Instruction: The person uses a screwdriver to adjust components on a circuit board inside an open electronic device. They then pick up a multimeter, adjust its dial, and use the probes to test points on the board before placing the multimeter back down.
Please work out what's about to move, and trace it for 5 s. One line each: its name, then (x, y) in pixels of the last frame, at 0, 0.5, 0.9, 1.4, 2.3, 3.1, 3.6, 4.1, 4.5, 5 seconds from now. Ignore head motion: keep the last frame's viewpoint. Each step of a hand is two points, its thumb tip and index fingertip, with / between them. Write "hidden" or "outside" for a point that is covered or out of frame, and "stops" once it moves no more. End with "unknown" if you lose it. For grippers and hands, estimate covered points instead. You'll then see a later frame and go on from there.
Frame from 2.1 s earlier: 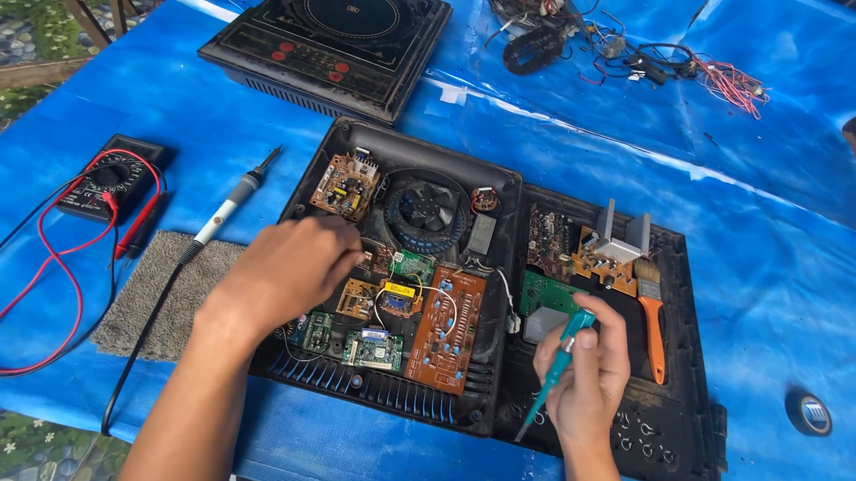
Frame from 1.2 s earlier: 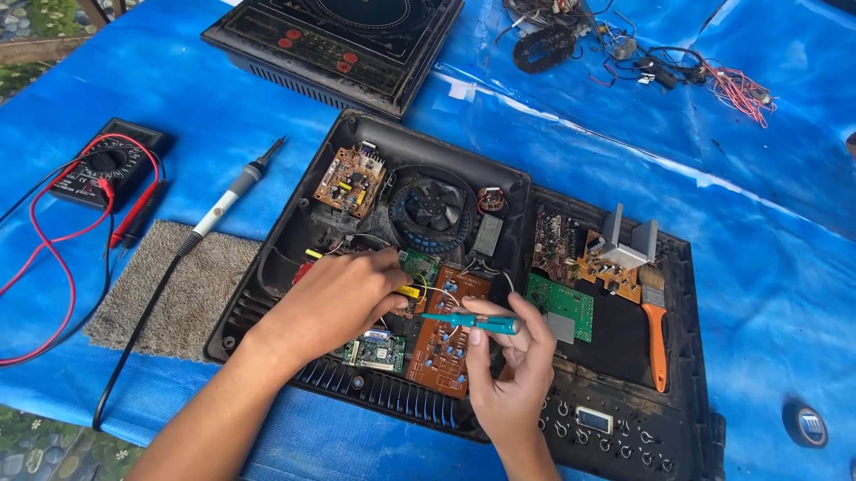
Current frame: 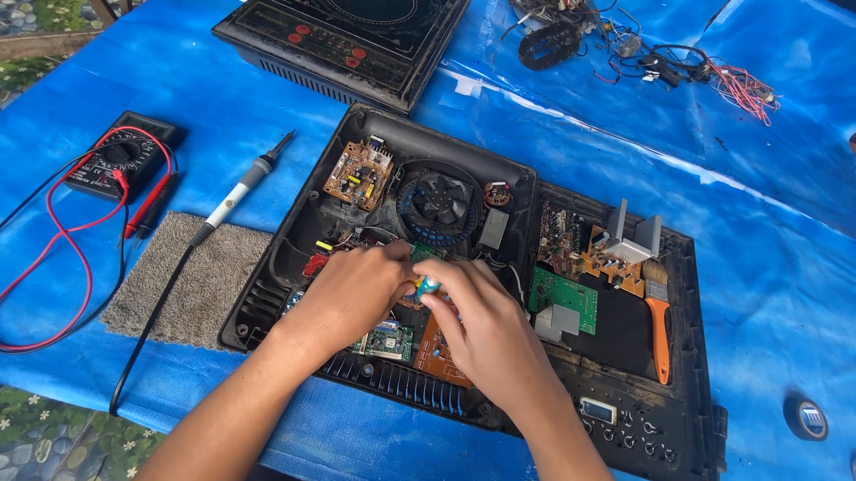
teal screwdriver: (425, 286) (420, 306) (469, 280) (461, 277) (462, 288) (459, 283) (458, 281) (451, 292) (456, 313) (490, 337)
left hand: (405, 285)/(392, 292) (390, 284)/(393, 294) (408, 283)/(407, 287) (406, 281)/(412, 287) (403, 280)/(410, 287) (400, 280)/(408, 287) (400, 281)/(408, 287) (400, 280)/(408, 286) (404, 282)/(400, 282) (388, 344)/(390, 317)
right hand: (428, 302)/(419, 273) (422, 320)/(422, 308) (466, 296)/(462, 277) (465, 288)/(461, 269) (458, 296)/(466, 284) (459, 293)/(463, 280) (455, 295)/(453, 279) (446, 302)/(446, 286) (458, 321)/(466, 299) (501, 337)/(516, 313)

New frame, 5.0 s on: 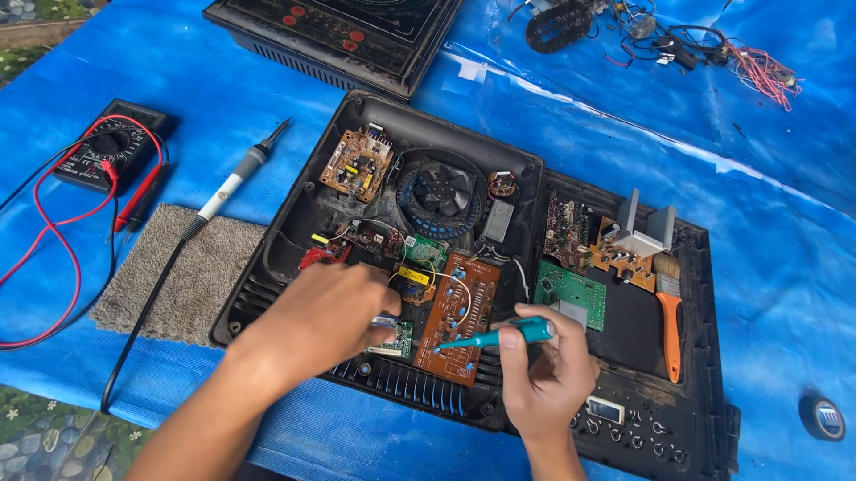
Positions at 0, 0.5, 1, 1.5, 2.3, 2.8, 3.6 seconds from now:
teal screwdriver: (495, 337) (495, 344) (495, 347) (485, 351) (481, 353) (481, 352) (466, 342)
left hand: (388, 342)/(391, 314) (382, 331)/(378, 325) (363, 328)/(399, 305) (370, 337)/(400, 307) (378, 345)/(396, 306) (381, 351)/(395, 309) (391, 351)/(384, 314)
right hand: (506, 337)/(522, 312) (509, 348)/(527, 321) (509, 352)/(526, 324) (496, 353)/(514, 328) (491, 358)/(512, 328) (490, 357)/(509, 329) (476, 342)/(493, 316)

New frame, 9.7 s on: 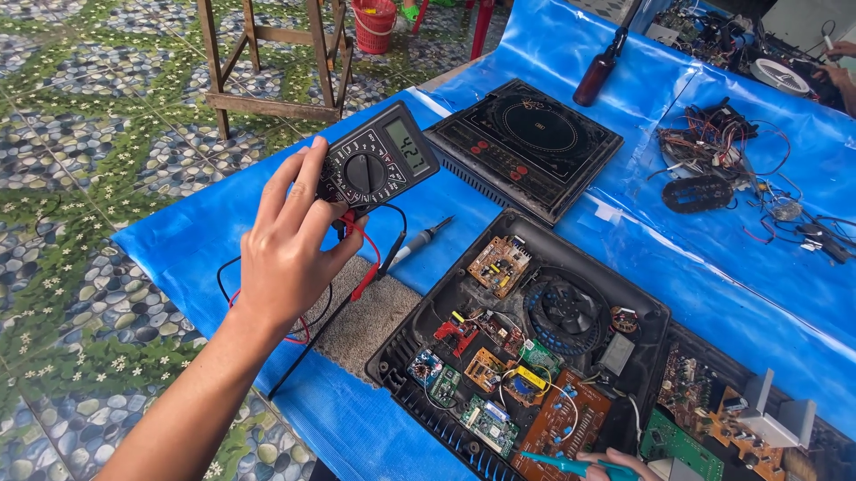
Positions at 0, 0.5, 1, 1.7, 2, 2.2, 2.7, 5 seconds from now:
black multimeter with red and black test leads: (373, 163) (346, 151) (306, 164) (275, 163) (268, 159) (265, 155) (355, 115) (292, 165)
left hand: (353, 207)/(328, 219) (298, 200)/(356, 153) (252, 198)/(360, 170) (215, 199)/(350, 180) (225, 200)/(350, 168) (226, 197)/(347, 157) (331, 199)/(328, 146) (283, 216)/(257, 193)

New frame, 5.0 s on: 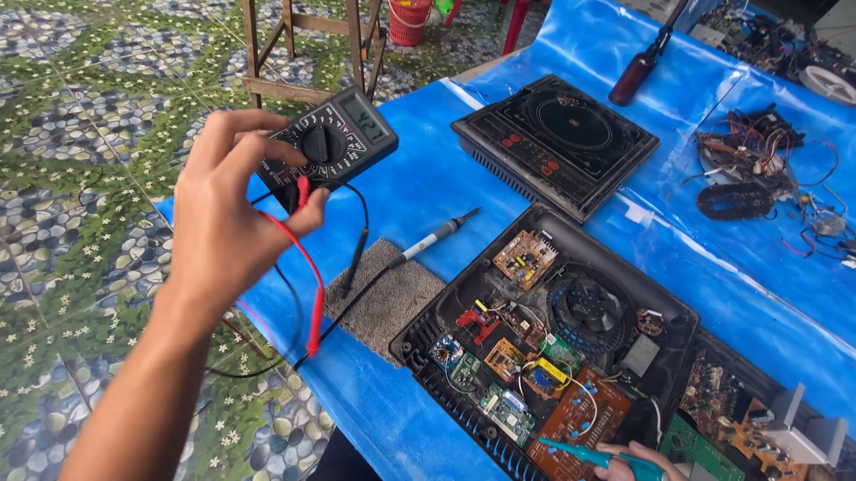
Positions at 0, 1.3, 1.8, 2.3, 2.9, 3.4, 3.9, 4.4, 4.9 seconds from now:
teal screwdriver: (598, 458) (615, 461) (622, 452) (589, 435) (579, 444) (600, 469) (601, 459) (614, 465) (620, 465)
black multimeter with red and black test leads: (329, 142) (339, 192) stops
left hand: (317, 190)/(294, 166) (531, 336)/(510, 339) (562, 380)/(543, 376) (515, 400)/(526, 389) (517, 408)/(523, 396) (570, 449)/(558, 418) (577, 444)/(553, 424) (584, 451)/(558, 431) (591, 457)/(560, 435)
right hand: (626, 441)/(598, 449) (642, 445)/(625, 449) (634, 465)/(649, 449) (593, 446)/(608, 429) (619, 466)/(600, 434) (631, 472)/(602, 451) (622, 464)/(597, 443) (586, 448)/(575, 437) (590, 452)/(590, 431)

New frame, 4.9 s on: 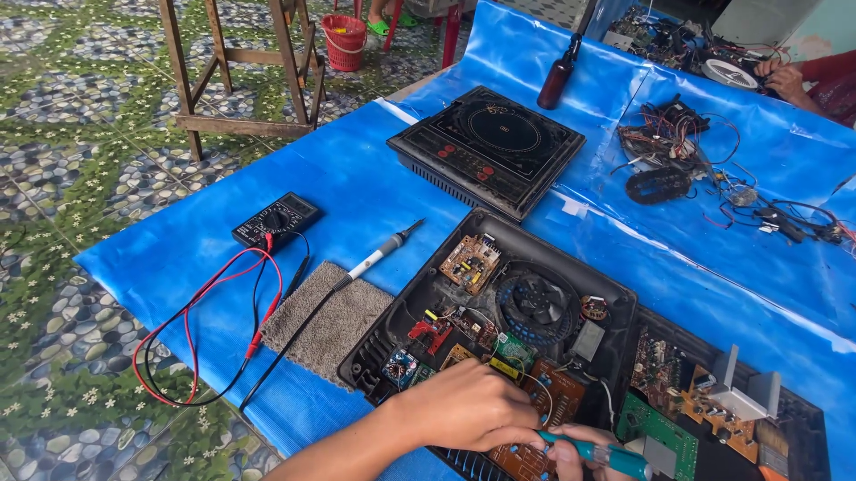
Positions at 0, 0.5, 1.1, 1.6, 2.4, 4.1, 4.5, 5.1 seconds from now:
teal screwdriver: (588, 450) (590, 443) (587, 444) (587, 445) (584, 445) (626, 437) (631, 435) (658, 445)
left hand: (543, 445)/(515, 429) (342, 255)/(354, 223) (248, 222)/(267, 218) (281, 218)/(255, 217) (284, 172)/(268, 218) (567, 402)/(554, 394) (542, 384)/(551, 387) (571, 398)/(555, 395)
right hand: (559, 443)/(558, 422) (565, 431)/(567, 425) (560, 429)/(563, 423) (561, 435)/(563, 426) (558, 434)/(562, 424) (696, 429)/(627, 422) (658, 451)/(639, 433) (665, 452)/(631, 441)

